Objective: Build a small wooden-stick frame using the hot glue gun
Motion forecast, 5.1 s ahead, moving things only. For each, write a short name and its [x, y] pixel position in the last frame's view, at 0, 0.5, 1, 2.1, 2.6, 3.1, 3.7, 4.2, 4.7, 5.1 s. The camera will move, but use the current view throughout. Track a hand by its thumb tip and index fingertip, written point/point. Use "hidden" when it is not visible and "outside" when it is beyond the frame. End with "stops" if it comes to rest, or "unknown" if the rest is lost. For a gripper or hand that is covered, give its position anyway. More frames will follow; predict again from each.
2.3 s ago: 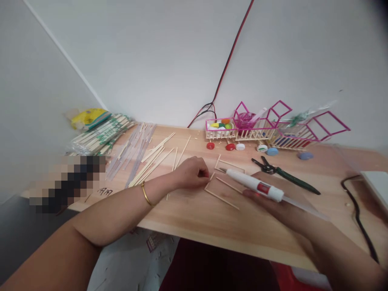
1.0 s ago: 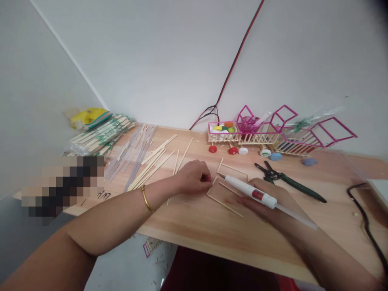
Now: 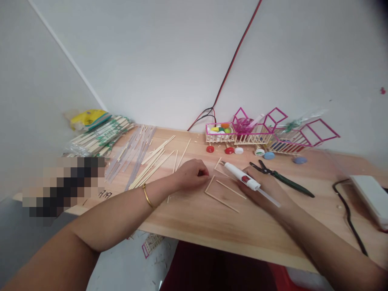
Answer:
white hot glue gun: [242, 177] [249, 207] [245, 211] [249, 211] [252, 201] [255, 192] [243, 197] [240, 194] stops
rectangular wooden-stick frame: [226, 168] [225, 189] [222, 193] [222, 192] [246, 184] [273, 175] stops
left hand: [209, 177]/[206, 179] [213, 181]/[207, 185] [210, 185]/[202, 187] [210, 182]/[205, 186] [209, 181]/[213, 182] [210, 182]/[213, 183] [208, 183]/[213, 184] stops
right hand: [242, 181]/[242, 181] [248, 207]/[244, 206] [247, 210]/[240, 207] [246, 209]/[241, 207] unknown

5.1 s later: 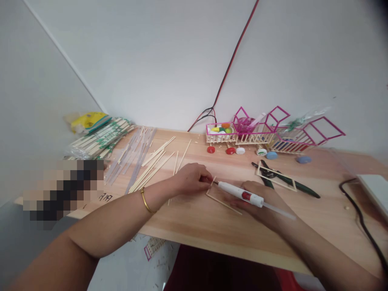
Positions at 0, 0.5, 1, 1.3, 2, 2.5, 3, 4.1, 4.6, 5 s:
white hot glue gun: [241, 194] [241, 194] [246, 194] [248, 189] [244, 186] [242, 186] [271, 187] [315, 199] stops
single wooden stick: hidden hidden hidden [230, 188] [227, 188] [226, 187] [229, 190] [229, 190] [223, 187] [220, 185]
left hand: [209, 185]/[211, 185] [208, 185]/[210, 186] [209, 184]/[210, 186] [208, 184]/[210, 183] [209, 185]/[209, 185] [209, 185]/[210, 185] [208, 184]/[211, 182] [209, 179]/[206, 180] [208, 173]/[207, 174] [207, 174]/[208, 176]
right hand: [232, 199]/[243, 200] [233, 198]/[242, 200] [237, 198]/[243, 198] [243, 194]/[248, 197] [240, 191]/[245, 195] [239, 192]/[244, 195] [264, 194]/[269, 195] [263, 192]/[256, 194] [229, 189]/[230, 189] [227, 186]/[226, 186]

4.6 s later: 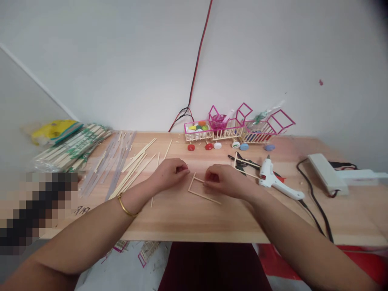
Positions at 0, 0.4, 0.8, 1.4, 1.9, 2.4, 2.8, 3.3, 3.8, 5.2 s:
left hand: [189, 171]/[188, 172] [188, 172]/[189, 173] [191, 179]/[192, 178] [191, 181]/[195, 180] [191, 180]/[194, 180] [192, 180]/[194, 180] [191, 180]/[195, 180] [190, 176]/[193, 175] [188, 184]/[189, 184] [191, 174]/[190, 176]
right hand: [207, 183]/[209, 183] [206, 181]/[206, 181] [204, 181]/[198, 181] [202, 181]/[199, 183] [202, 180]/[201, 183] [202, 180]/[201, 182] [201, 180]/[201, 183] [207, 174]/[206, 178] [215, 182]/[215, 186] [210, 183]/[211, 184]

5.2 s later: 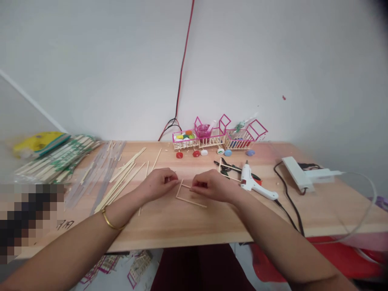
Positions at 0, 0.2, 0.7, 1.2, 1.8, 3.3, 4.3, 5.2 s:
single wooden stick: [190, 188] [193, 191] [190, 189] [190, 189] [190, 188] [189, 180] [189, 180] [187, 185]
left hand: [177, 181]/[176, 183] [175, 182]/[175, 183] [182, 192]/[175, 192] [179, 190]/[176, 192] [179, 187]/[175, 190] [181, 182]/[181, 177] [180, 183]/[180, 178] [174, 182]/[174, 179]
right hand: [193, 188]/[195, 190] [198, 177]/[198, 179] [195, 191]/[198, 190] [195, 190]/[196, 192] [195, 188]/[195, 190] [195, 181]/[194, 184] [194, 182]/[194, 186] [195, 183]/[195, 183]

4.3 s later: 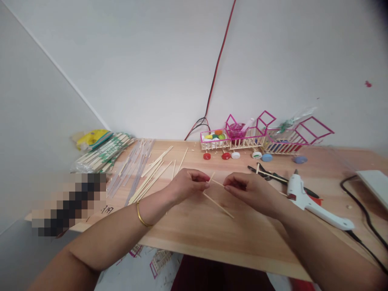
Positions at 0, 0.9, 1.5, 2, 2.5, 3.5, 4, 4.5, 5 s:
rectangular wooden-stick frame: [272, 178] [272, 178] [272, 178] [272, 178] [272, 178] [272, 179] [272, 179] [271, 163] [220, 189]
left hand: [211, 187]/[210, 181] [203, 184]/[203, 181] [195, 190]/[198, 193] [197, 189]/[198, 193] [197, 187]/[199, 189] [203, 183]/[202, 184] [204, 176]/[199, 178] [203, 176]/[200, 177] [199, 175]/[199, 179]
right hand: [228, 188]/[227, 192] [228, 189]/[227, 188] [226, 210]/[229, 211] [225, 206]/[228, 211] [234, 187]/[238, 194] [243, 178]/[244, 183] [274, 186]/[272, 180] [267, 174]/[264, 163] [224, 201]/[221, 187]

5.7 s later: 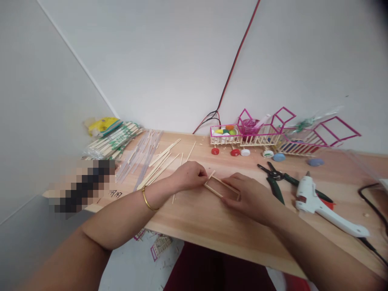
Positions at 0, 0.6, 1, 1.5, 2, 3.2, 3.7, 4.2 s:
right hand: [226, 197]/[220, 185] [224, 197]/[221, 185] [223, 197]/[221, 185] [227, 202]/[225, 181] [244, 189]/[245, 191] [233, 202]/[233, 190] [234, 200]/[236, 192] [233, 198]/[233, 193]

